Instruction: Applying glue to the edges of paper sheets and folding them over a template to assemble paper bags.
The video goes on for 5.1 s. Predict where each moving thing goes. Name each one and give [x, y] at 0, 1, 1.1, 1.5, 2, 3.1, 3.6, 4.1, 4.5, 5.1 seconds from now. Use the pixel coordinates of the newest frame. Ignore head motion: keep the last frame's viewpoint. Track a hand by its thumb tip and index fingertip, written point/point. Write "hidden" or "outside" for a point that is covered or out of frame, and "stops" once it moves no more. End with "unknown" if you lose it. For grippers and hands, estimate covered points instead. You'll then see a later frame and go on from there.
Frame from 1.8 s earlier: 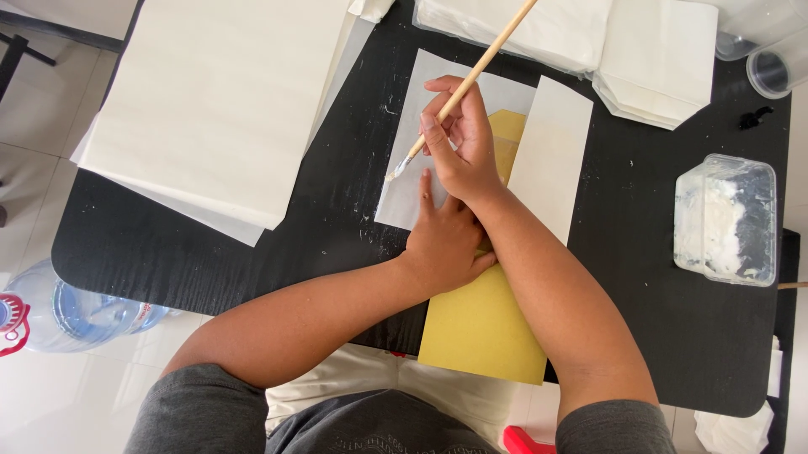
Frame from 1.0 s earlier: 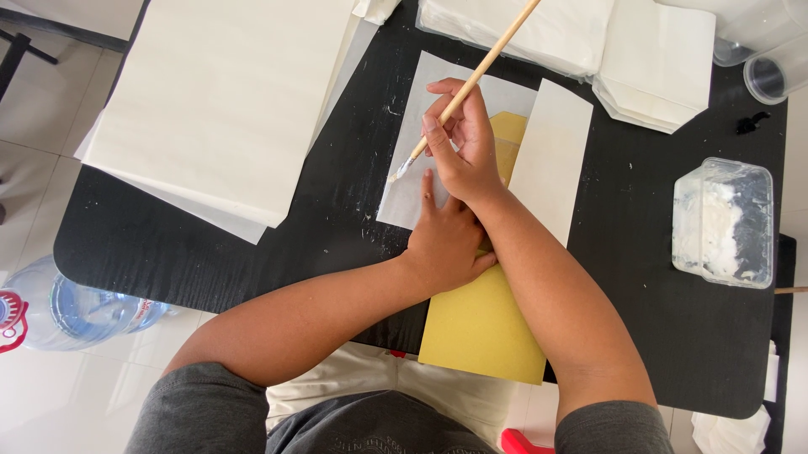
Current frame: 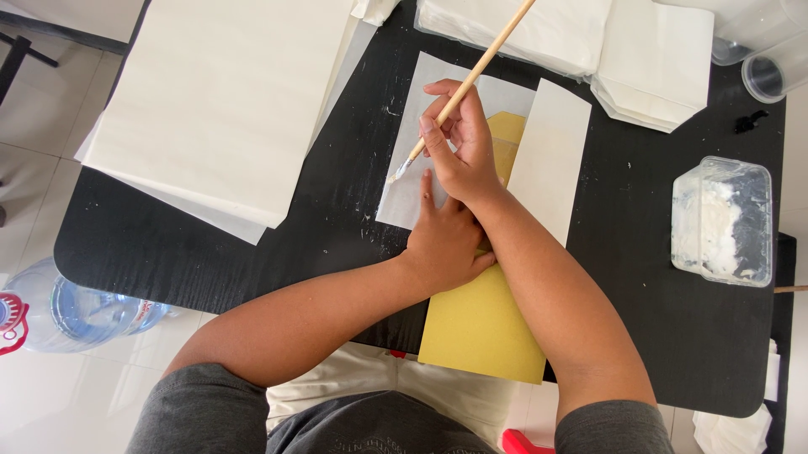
long wooden glue brush: [465, 86] [474, 81] [470, 84] [499, 102] [458, 148] [461, 86] [476, 87] [506, 94] [480, 91] [429, 107]
left hand: [502, 250]/[503, 196] [503, 250]/[502, 198] [504, 250]/[502, 196] [502, 250]/[504, 198] [496, 247]/[475, 246] [506, 249]/[503, 198] [505, 251]/[502, 193] [503, 251]/[502, 196] [503, 251]/[500, 196] [505, 248]/[479, 237]
right hand: [424, 119]/[427, 94] [430, 112]/[432, 89] [426, 115]/[429, 92] [428, 129]/[430, 106] [404, 173]/[393, 168] [418, 117]/[422, 110] [427, 121]/[429, 106] [435, 113]/[439, 98] [430, 121]/[429, 111] [391, 171]/[377, 160]

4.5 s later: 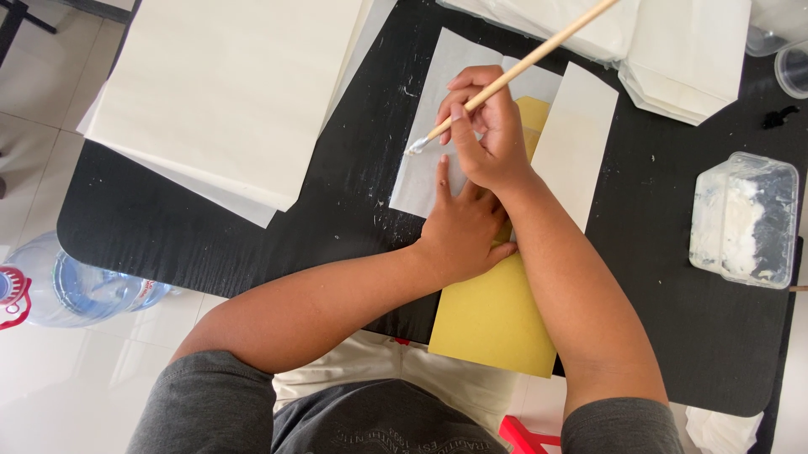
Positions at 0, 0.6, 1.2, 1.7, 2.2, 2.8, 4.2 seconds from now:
long wooden glue brush: [511, 73] [455, 88] [507, 56] [546, 53] outside outside outside
left hand: [519, 242]/[518, 186] [522, 240]/[494, 227] [523, 245]/[518, 187] [526, 245]/[522, 185] [527, 250]/[527, 191] [522, 249]/[533, 189] [522, 247]/[533, 187]
right hand: [455, 104]/[454, 93] [411, 156]/[397, 144] [455, 83]/[463, 79] [466, 76]/[471, 70] [748, 138]/[750, 111] outside outside

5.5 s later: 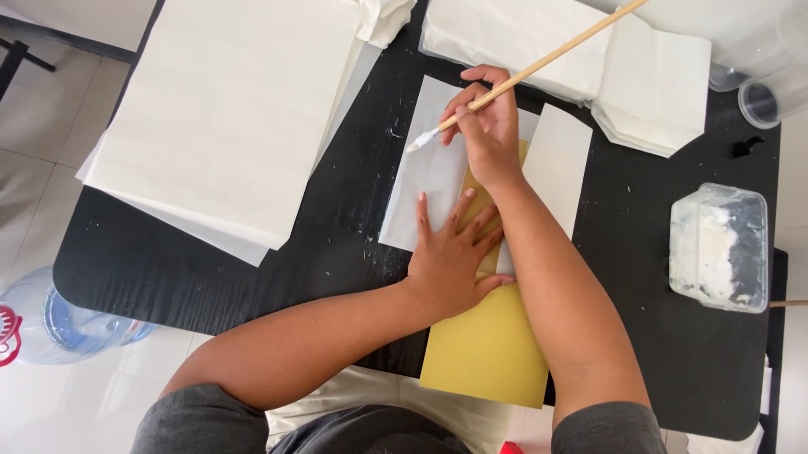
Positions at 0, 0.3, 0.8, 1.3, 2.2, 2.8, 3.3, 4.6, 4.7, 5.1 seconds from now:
long wooden glue brush: [520, 77] [501, 83] [501, 81] [528, 79] [535, 71] [527, 79] [526, 66] stops
right hand: [457, 103]/[462, 80] [444, 111]/[450, 88] [447, 109]/[453, 86] [448, 113]/[452, 88] [453, 93]/[461, 75] [446, 111]/[450, 90] [449, 102]/[452, 82] [455, 87]/[462, 74] stops

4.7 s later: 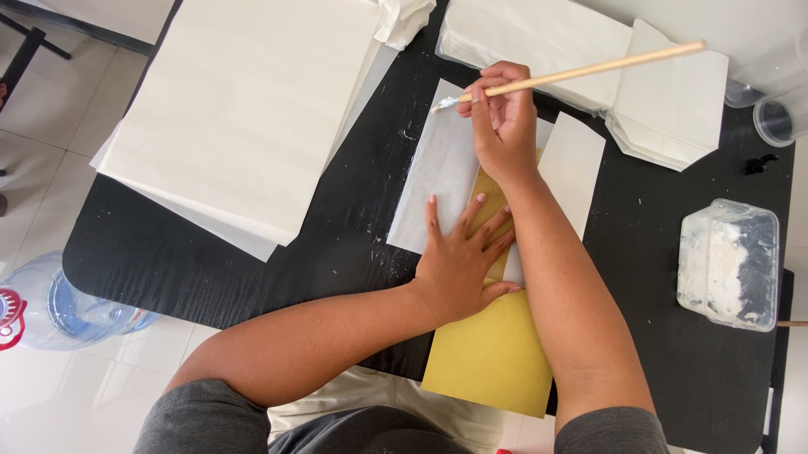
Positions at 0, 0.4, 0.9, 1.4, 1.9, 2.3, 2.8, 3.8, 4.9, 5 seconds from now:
long wooden glue brush: [553, 78] [548, 74] [558, 77] [533, 106] [523, 73] [541, 71] [559, 70] [555, 83] [530, 93] [519, 105]
right hand: [474, 90]/[483, 78] [472, 94]/[480, 80] [475, 100]/[484, 87] [465, 101]/[463, 94] [466, 95]/[478, 96] [467, 85]/[474, 89] [478, 90]/[483, 89] [483, 91]/[491, 83] [470, 85]/[470, 86] [468, 87]/[462, 87]

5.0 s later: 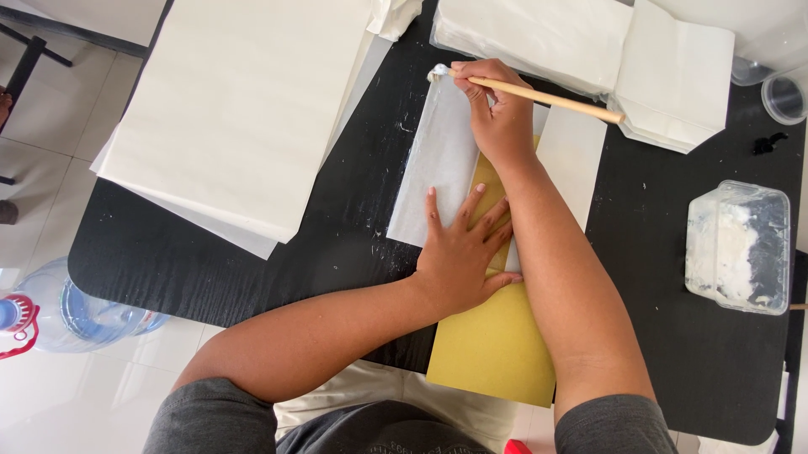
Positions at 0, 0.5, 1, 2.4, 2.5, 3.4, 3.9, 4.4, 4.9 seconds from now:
long wooden glue brush: [515, 91] [523, 74] [542, 79] [513, 107] [539, 89] [549, 60] [499, 112] [654, 32] [770, 207]
right hand: [463, 75]/[456, 75] [464, 76]/[462, 79] [472, 76]/[470, 70] [471, 80]/[457, 70] [474, 83]/[465, 75] [475, 81]/[478, 72] [460, 84]/[457, 77] [581, 37]/outside outside

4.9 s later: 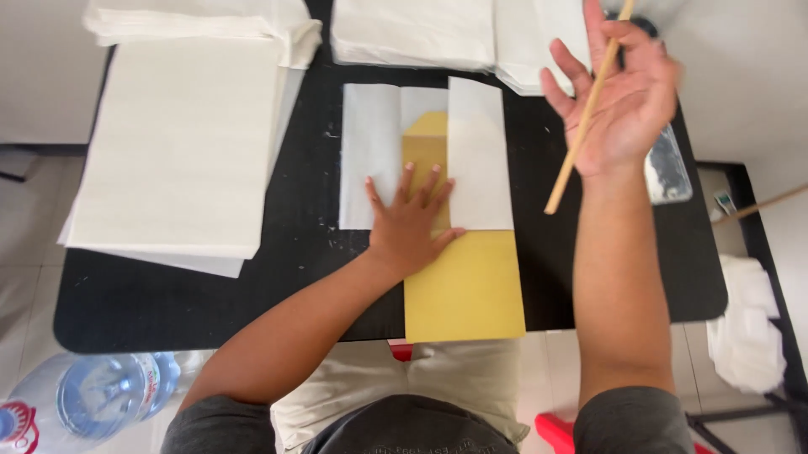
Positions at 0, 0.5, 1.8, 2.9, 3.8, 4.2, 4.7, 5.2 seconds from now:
long wooden glue brush: [595, 96] [666, 103] [652, 146] stops
creased white paper sheet: [424, 155] [424, 155] [424, 155] [415, 154] [433, 153] [446, 152] stops
left hand: [464, 231]/[451, 179] [462, 231]/[449, 179] [449, 189]/[421, 174] [374, 90]/[357, 71] [408, 202]/[398, 170] [419, 201]/[398, 155] [406, 216]/[444, 166] [450, 235]/[459, 193]
right hand: [654, 50]/[601, 27] [666, 126]/[667, 110] [457, 158]/[477, 119] [458, 157]/[477, 118] [457, 156]/[477, 118] [458, 156]/[465, 122] [471, 154]/[465, 122] [472, 153]/[465, 121]

